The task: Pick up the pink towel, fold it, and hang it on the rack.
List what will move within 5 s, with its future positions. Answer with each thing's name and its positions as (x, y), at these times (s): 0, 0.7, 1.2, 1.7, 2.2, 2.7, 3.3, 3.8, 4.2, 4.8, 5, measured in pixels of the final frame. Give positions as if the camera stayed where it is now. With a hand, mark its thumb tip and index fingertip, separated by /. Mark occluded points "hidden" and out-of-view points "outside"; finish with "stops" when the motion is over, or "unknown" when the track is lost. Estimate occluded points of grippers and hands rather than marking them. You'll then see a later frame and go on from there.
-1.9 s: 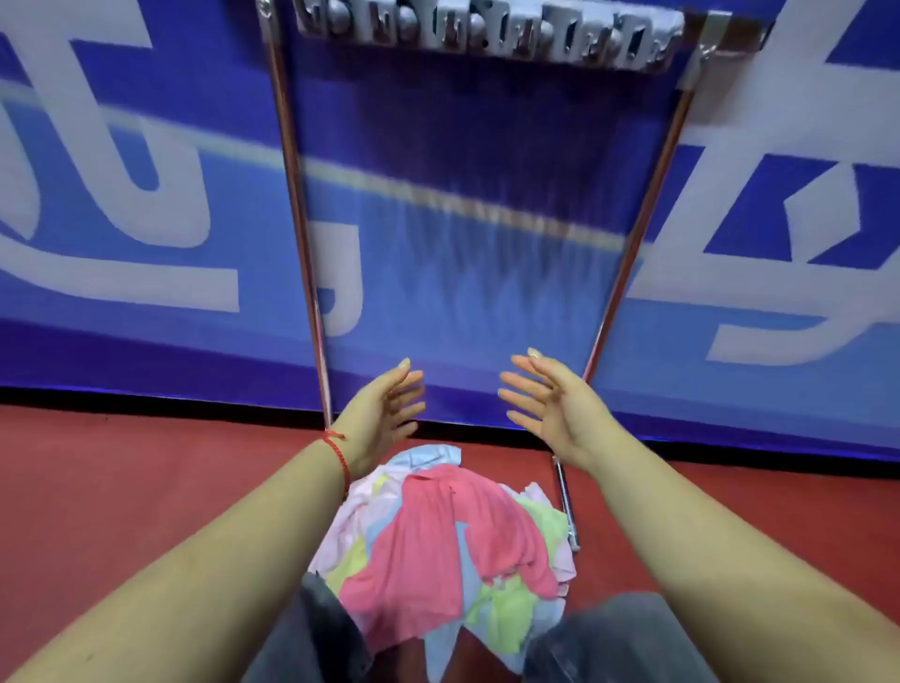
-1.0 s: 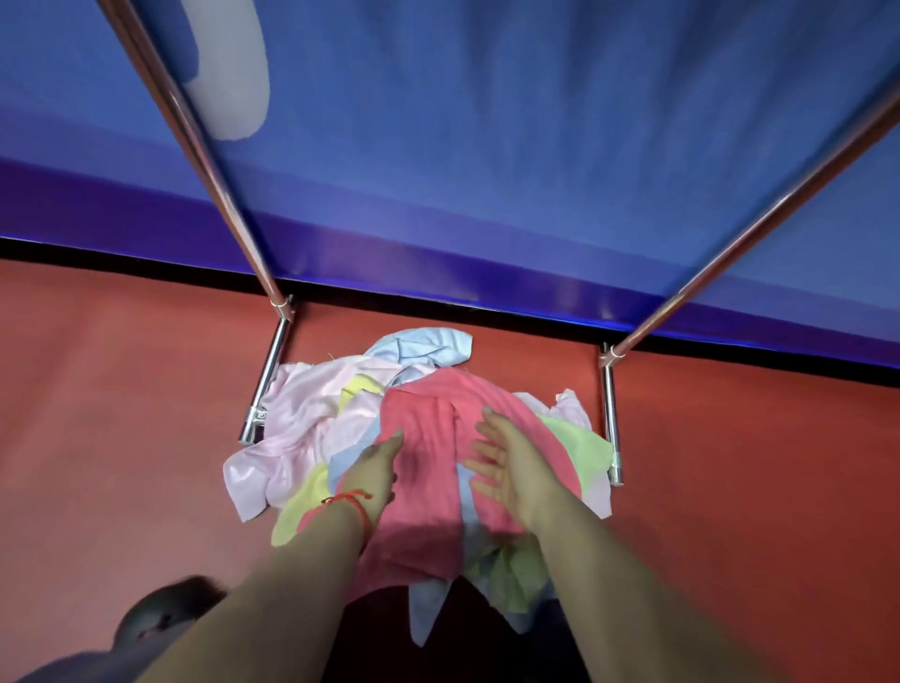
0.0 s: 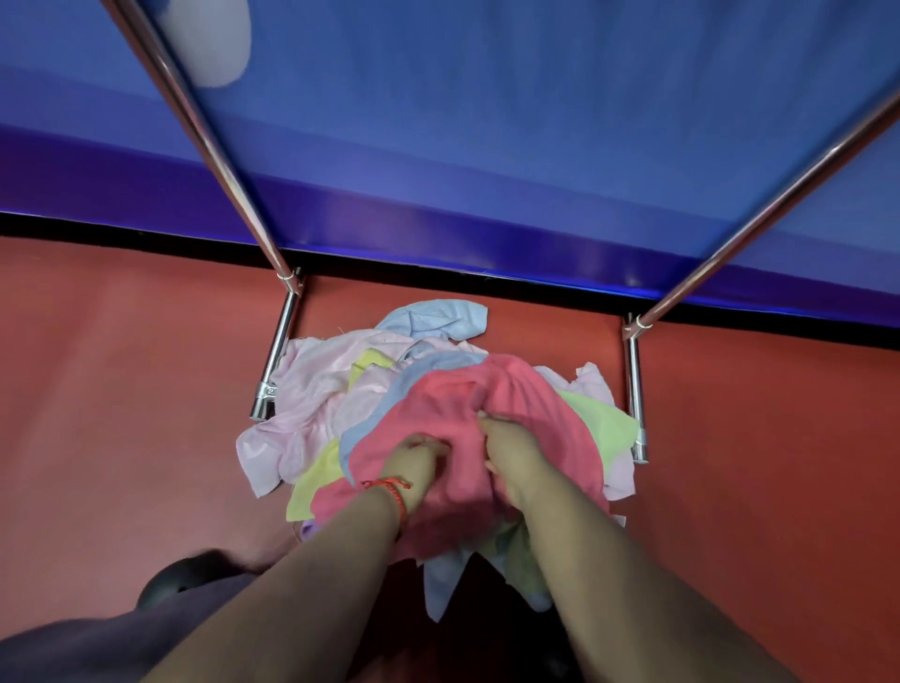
pink towel: (461, 437) (502, 647) outside outside hidden outside outside outside outside outside outside
left hand: (444, 450)/(453, 455) outside/(567, 660) unknown
right hand: (474, 418)/(475, 425) outside/(728, 619) unknown

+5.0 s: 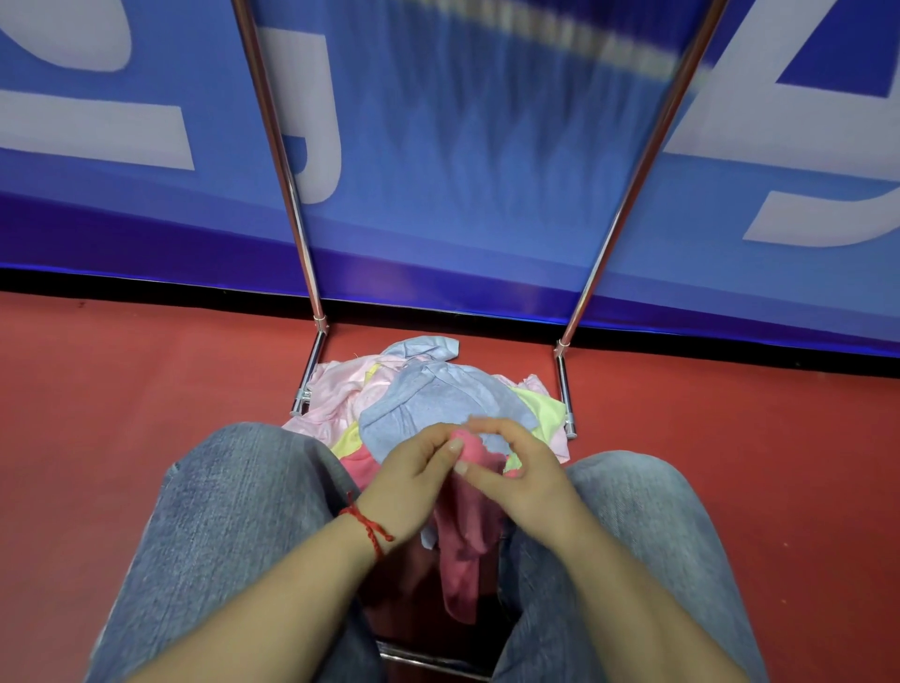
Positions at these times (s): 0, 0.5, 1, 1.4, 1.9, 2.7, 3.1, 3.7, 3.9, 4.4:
pink towel: (464, 514) (457, 476) (465, 453) (467, 476) (453, 498) (453, 495) (456, 497) (458, 493) (457, 490) (526, 346)
left hand: (467, 436)/(480, 440) (380, 384)/(395, 375) (395, 376)/(416, 384) (416, 416)/(437, 426) (452, 425)/(461, 414) (456, 427)/(456, 410) (455, 432)/(455, 409) (453, 423)/(458, 411) (454, 401)/(456, 385) (503, 70)/(538, 42)
right hand: (446, 471)/(454, 435) (494, 438)/(504, 447) (532, 371)/(540, 399) (522, 410)/(544, 442) (455, 441)/(469, 429) (465, 439)/(460, 422) (474, 435)/(496, 417) (473, 428)/(469, 413) (479, 399)/(470, 381) (570, 76)/(598, 57)

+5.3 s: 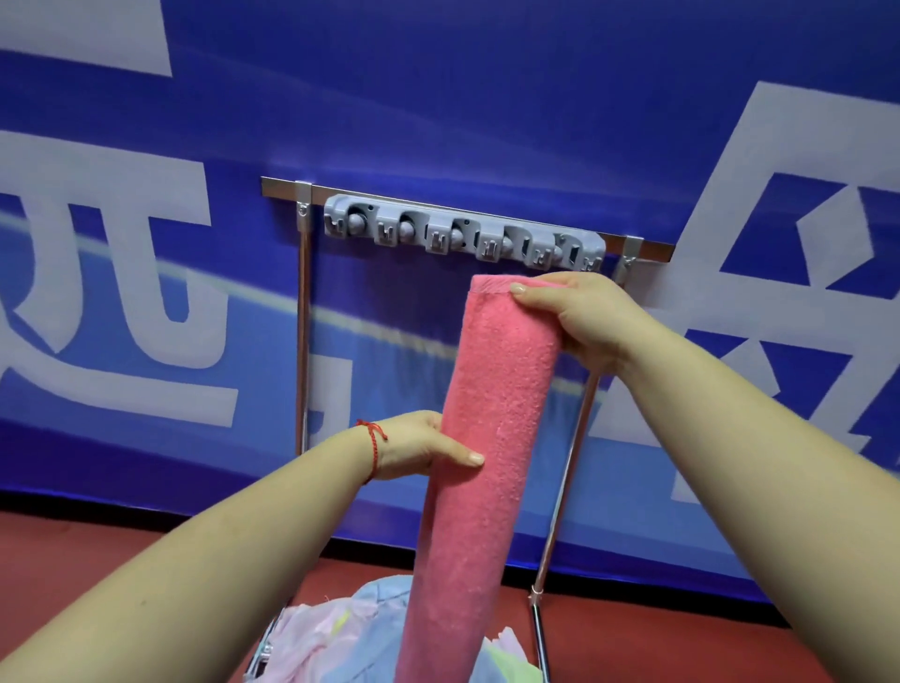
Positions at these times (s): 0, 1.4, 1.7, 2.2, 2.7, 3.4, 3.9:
pink towel: (478, 472) (507, 453) (507, 454) (488, 484) (457, 464) (461, 416) (500, 374)
left hand: (479, 465)/(491, 456) (484, 450)/(479, 440) (499, 466)/(509, 458) (472, 455)/(478, 476) (495, 386)/(498, 416) (426, 334)/(438, 360) (454, 385)/(451, 382)
right hand: (506, 293)/(498, 292) (545, 262)/(527, 261) (550, 252)/(533, 251) (600, 303)/(596, 299) (514, 385)/(483, 427) (456, 371)/(441, 379) (509, 328)/(493, 338)

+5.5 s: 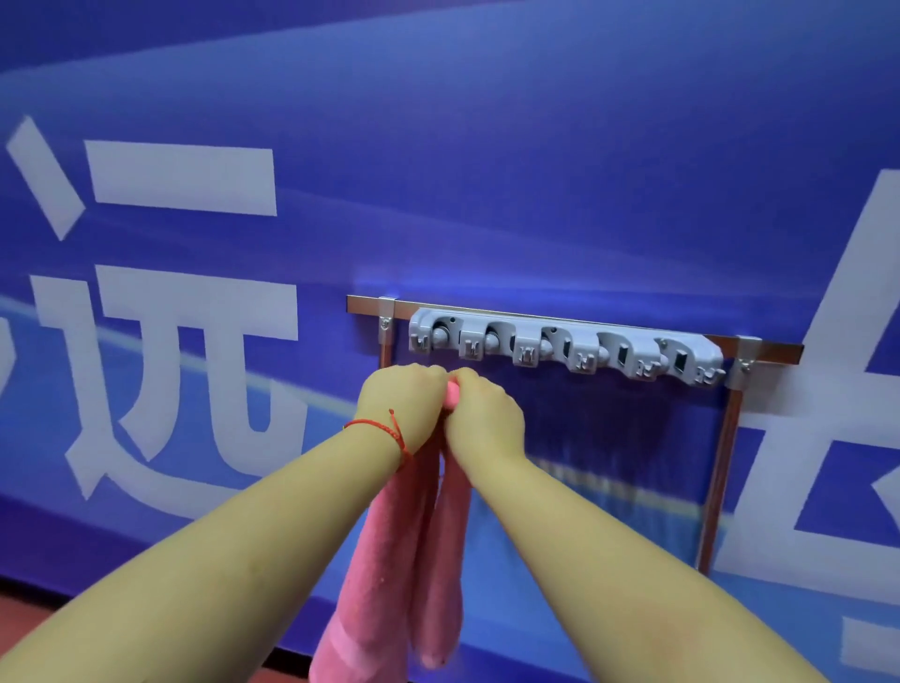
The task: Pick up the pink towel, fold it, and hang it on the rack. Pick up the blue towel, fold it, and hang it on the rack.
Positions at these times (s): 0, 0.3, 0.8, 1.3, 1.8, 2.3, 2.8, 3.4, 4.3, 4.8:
pink towel: (415, 528) (385, 448) (410, 381) (410, 409) (406, 404) (402, 432) (408, 440) (428, 592) stops
left hand: (425, 382)/(425, 379) (388, 350)/(393, 345) (388, 289)/(394, 284) (397, 341)/(409, 332) (405, 388)/(412, 383) (409, 337)/(426, 327) (394, 403)/(409, 425) (471, 619)/(469, 612) outside outside
right hand: (458, 392)/(451, 386) (452, 355)/(436, 340) (440, 292)/(430, 285) (434, 353)/(425, 340) (420, 391)/(422, 391) (399, 365)/(399, 335) (413, 433)/(435, 386) (480, 627)/(500, 577) outside outside

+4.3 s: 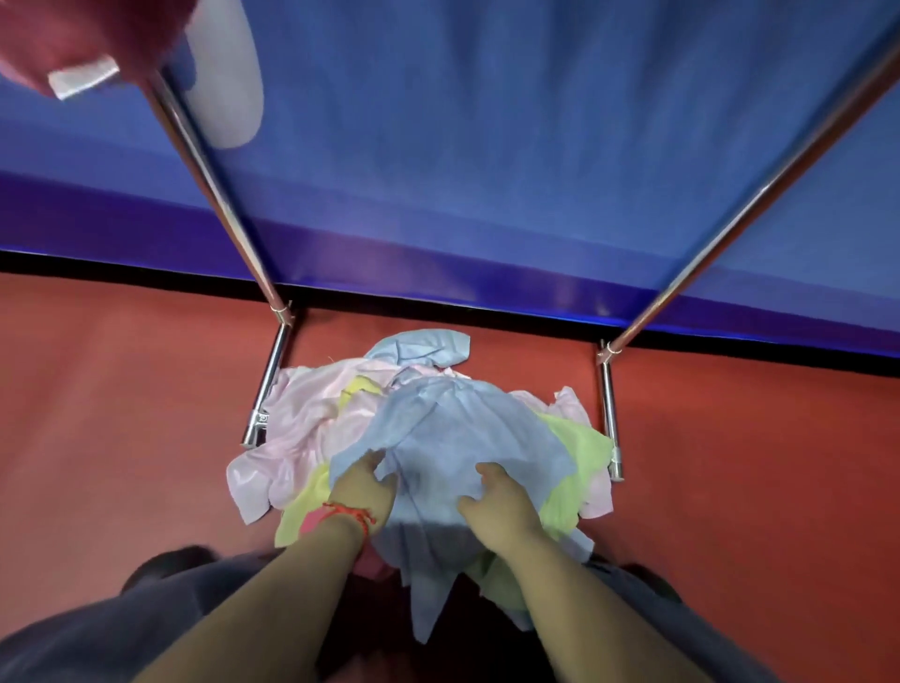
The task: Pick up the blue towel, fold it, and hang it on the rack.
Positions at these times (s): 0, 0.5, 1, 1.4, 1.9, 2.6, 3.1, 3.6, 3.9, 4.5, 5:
light blue towel: (443, 472) (442, 457) (448, 479) (485, 625) hidden hidden hidden hidden hidden hidden hidden
left hand: (394, 474)/(381, 449) (391, 464)/(371, 430) (419, 452)/(406, 468) (446, 518)/(431, 475) outside outside outside outside outside outside outside
right hand: (462, 493)/(481, 458) (492, 458)/(504, 431) (488, 464)/(500, 455) (520, 489)/(508, 505) outside outside outside outside outside outside outside

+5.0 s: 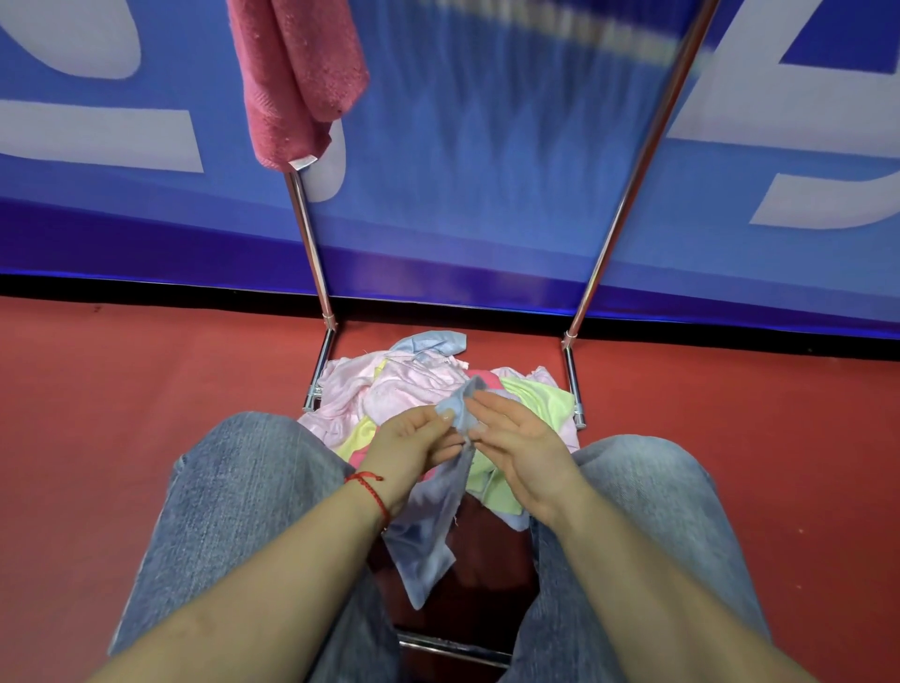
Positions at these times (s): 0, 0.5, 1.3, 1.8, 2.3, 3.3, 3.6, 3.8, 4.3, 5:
light blue towel: (433, 507) (439, 508) (442, 500) (436, 508) (451, 480) (475, 463) (461, 448) (462, 459) stops
left hand: (454, 416)/(464, 423) (459, 421)/(455, 428) (459, 424)/(476, 431) (467, 436)/(474, 430) (431, 399)/(435, 399) (412, 400)/(415, 404) (430, 408)/(428, 407) (455, 409)/(463, 407) (463, 409)/(469, 396) (462, 400)/(469, 394)
right hand: (474, 430)/(471, 397) (470, 434)/(471, 430) (464, 430)/(475, 430) (460, 457)/(454, 421) (486, 443)/(502, 441) (538, 386)/(541, 397) (519, 391)/(535, 401) (486, 400)/(500, 402) (471, 408)/(479, 400) (499, 404)/(503, 384)

